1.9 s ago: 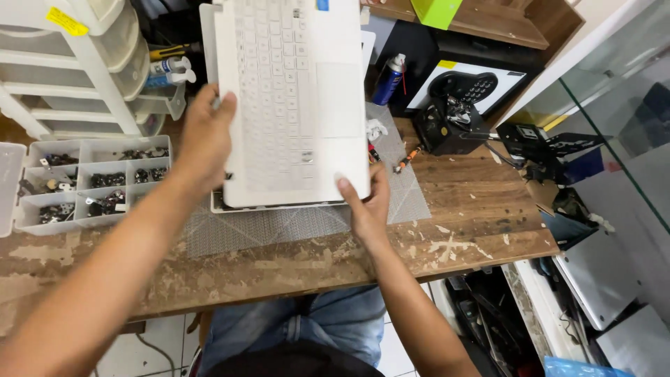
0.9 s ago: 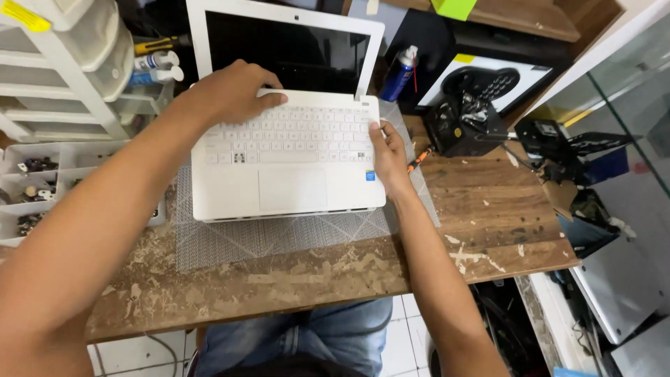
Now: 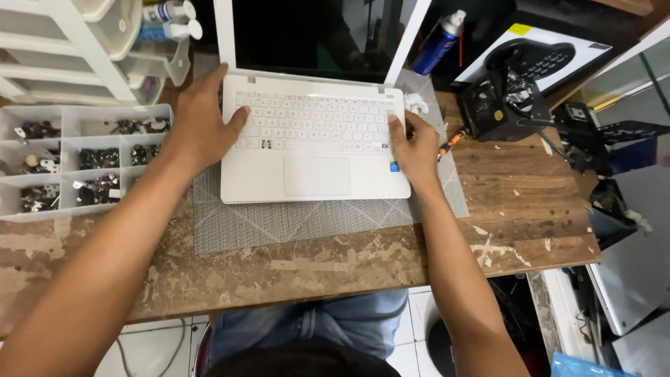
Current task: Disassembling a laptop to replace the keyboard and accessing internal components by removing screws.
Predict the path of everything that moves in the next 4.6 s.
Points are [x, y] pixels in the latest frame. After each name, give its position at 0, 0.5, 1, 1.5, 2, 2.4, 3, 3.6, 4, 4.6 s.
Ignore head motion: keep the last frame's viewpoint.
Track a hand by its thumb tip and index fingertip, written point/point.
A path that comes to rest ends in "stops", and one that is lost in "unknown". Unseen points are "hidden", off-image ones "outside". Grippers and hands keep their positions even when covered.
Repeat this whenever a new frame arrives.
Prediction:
white keyboard and palmrest panel: [314, 139] [310, 140] [308, 146] [309, 147] [313, 147] [312, 152] [305, 149] stops
left hand: [245, 110]/[224, 66] [244, 116]/[227, 76] [241, 113]/[230, 84] [224, 109]/[227, 97] [325, 130]/[315, 103] [324, 124]/[319, 102] [344, 125]/[342, 110] [366, 129]/[368, 115] [380, 132]/[379, 109] [393, 142]/[391, 111]
right hand: [393, 116]/[390, 110] [386, 118]/[391, 120] [389, 119]/[390, 103] [391, 111]/[383, 103] [385, 113]/[373, 100] [332, 118]/[326, 103] [359, 122]/[350, 105] [389, 119]/[382, 112] [402, 126]/[388, 118] [395, 152]/[393, 134]

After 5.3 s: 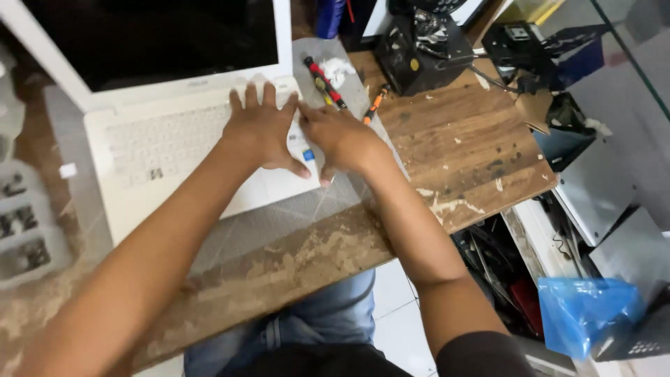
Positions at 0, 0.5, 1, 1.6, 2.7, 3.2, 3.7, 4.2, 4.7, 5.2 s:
left hand: [309, 180]/[293, 96] [300, 195]/[296, 192] [299, 194]/[298, 193] [243, 214]/[241, 213] [164, 234]/[160, 241] [179, 235]/[140, 205] [160, 244]/[145, 225] [92, 199]/[103, 211] [105, 200]/[116, 207] [148, 264]/[114, 191]
right hand: [328, 187]/[301, 126] [313, 193]/[312, 180] [317, 189]/[313, 184] [270, 202]/[273, 200] [253, 207]/[247, 193] [177, 233]/[140, 208] [188, 230]/[154, 211] [187, 218]/[155, 193] [88, 157]/[84, 148] [127, 152]/[111, 143]

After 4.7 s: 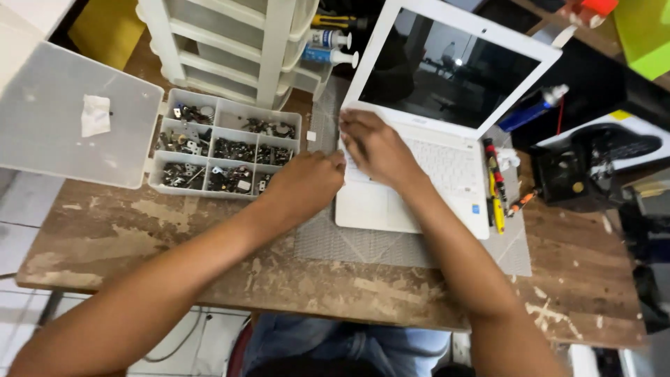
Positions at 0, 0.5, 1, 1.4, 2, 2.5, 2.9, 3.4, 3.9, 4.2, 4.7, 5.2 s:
white keyboard and palmrest panel: [415, 177] [411, 187] [403, 183] [410, 181] [414, 184] [410, 185] stops
white ASUS laptop: [424, 126] [424, 126] [424, 126] [424, 126] [424, 126] [424, 126] [424, 126] [424, 126] [417, 132] [428, 135] [427, 166] [430, 187]
left hand: [333, 173]/[331, 181] [340, 237]/[349, 171] [362, 235]/[370, 209] [400, 242]/[410, 208] [421, 239]/[423, 209] [413, 238]/[412, 225] [400, 235]/[404, 230] [403, 235]/[410, 233] [416, 236]/[415, 233] [422, 245]/[423, 230] [420, 245]/[422, 230] [377, 136]/[358, 146]
right hand: [341, 138]/[338, 130] [378, 151]/[370, 139] [424, 161]/[434, 137] [420, 198]/[433, 141] [433, 203]/[446, 147] [438, 208]/[446, 156] [441, 208]/[446, 158] [467, 164]/[503, 130] [515, 116]/[539, 103] [577, 89]/[530, 80] [579, 157]/[537, 146] [523, 186]/[517, 187]

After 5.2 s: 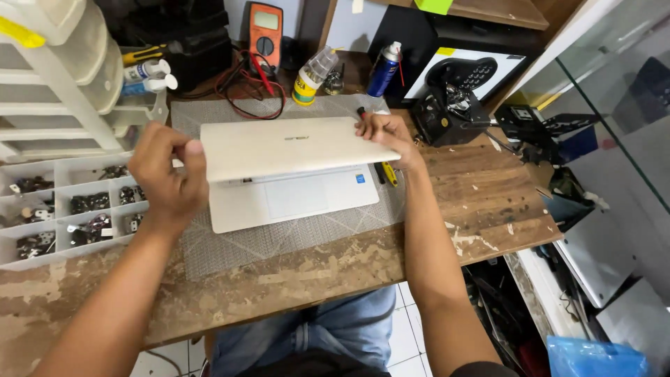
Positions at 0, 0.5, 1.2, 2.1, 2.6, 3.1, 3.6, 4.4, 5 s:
white ASUS laptop: [295, 168] [296, 172] [292, 171] [295, 147] [296, 152] [298, 153] [302, 156] [280, 155] [286, 163]
left hand: [196, 139]/[197, 154] [240, 160]/[213, 127] [236, 160]/[205, 119] [254, 169]/[234, 139] [255, 173]/[237, 152] [261, 181]/[239, 137] [256, 178]/[244, 155] [250, 196]/[259, 185] [251, 214]/[276, 199]
right hand: [375, 137]/[378, 139] [355, 179]/[365, 160] [334, 137]/[353, 126] [366, 153]/[366, 123] [367, 153]/[366, 126] [368, 156]/[362, 126] [369, 161]/[362, 131] [351, 193]/[328, 160] [329, 152]/[334, 130]

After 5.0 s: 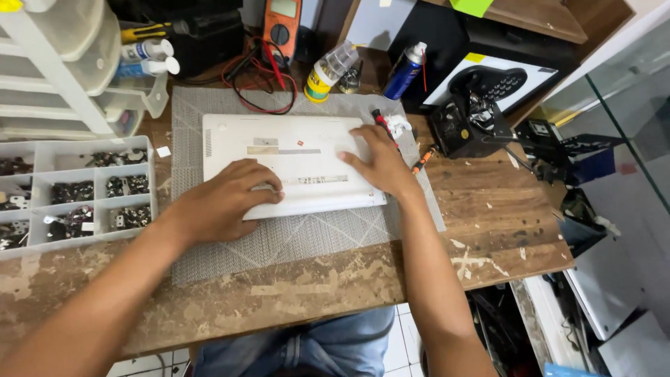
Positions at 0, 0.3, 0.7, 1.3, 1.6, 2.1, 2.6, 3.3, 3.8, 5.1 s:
white ASUS laptop: [293, 164] [292, 163] [292, 162] [302, 161] [296, 160] [287, 160] [286, 161] [306, 171] [309, 192] [333, 206]
orange and black screwdriver: [423, 160] [423, 160] [423, 160] [427, 164] [430, 138] [416, 137] [393, 117] [459, 124] [456, 153] [465, 170]
left hand: [250, 218]/[279, 204] [245, 217]/[275, 199] [261, 224]/[275, 204] [292, 189]/[287, 185] [308, 176]/[305, 162] [325, 142]/[316, 119] [330, 133]/[306, 111] [379, 145]/[348, 121] [360, 176]/[349, 163] [341, 198]/[306, 186]
right hand: [342, 157]/[349, 132] [336, 145]/[345, 125] [341, 148]/[347, 129] [427, 163]/[447, 140] [420, 146]/[437, 126] [410, 148]/[413, 135] [388, 128]/[385, 126] [410, 132]/[418, 133] [427, 176]/[425, 166] [442, 193]/[432, 182]

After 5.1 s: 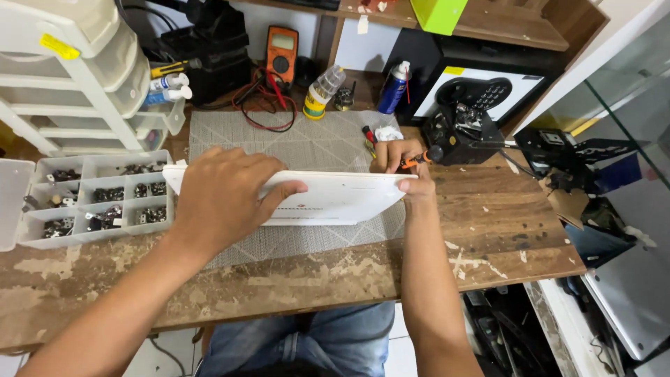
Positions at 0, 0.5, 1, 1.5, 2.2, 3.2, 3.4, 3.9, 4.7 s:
white ASUS laptop: [298, 195] [306, 192] [295, 183] [291, 181] [282, 197] [307, 167] [299, 181] [287, 188] [280, 194]
orange and black screwdriver: [417, 160] [411, 160] [415, 134] [404, 138] [224, 176] [435, 167] [406, 196] [362, 203] [361, 213]
left hand: [303, 186]/[277, 179] [275, 177]/[265, 167] [244, 164]/[221, 149] [236, 192]/[202, 180] [244, 216]/[189, 176] [246, 137]/[236, 161] [261, 131]/[244, 144] [266, 141]/[246, 144] [261, 144]/[246, 145]
right hand: [399, 183]/[393, 175] [389, 185]/[382, 166] [383, 153]/[383, 149] [380, 151]/[382, 147] [236, 205]/[224, 176] [384, 144]/[396, 150] [369, 196]/[380, 204] [351, 211]/[376, 226] [349, 223]/[377, 235]

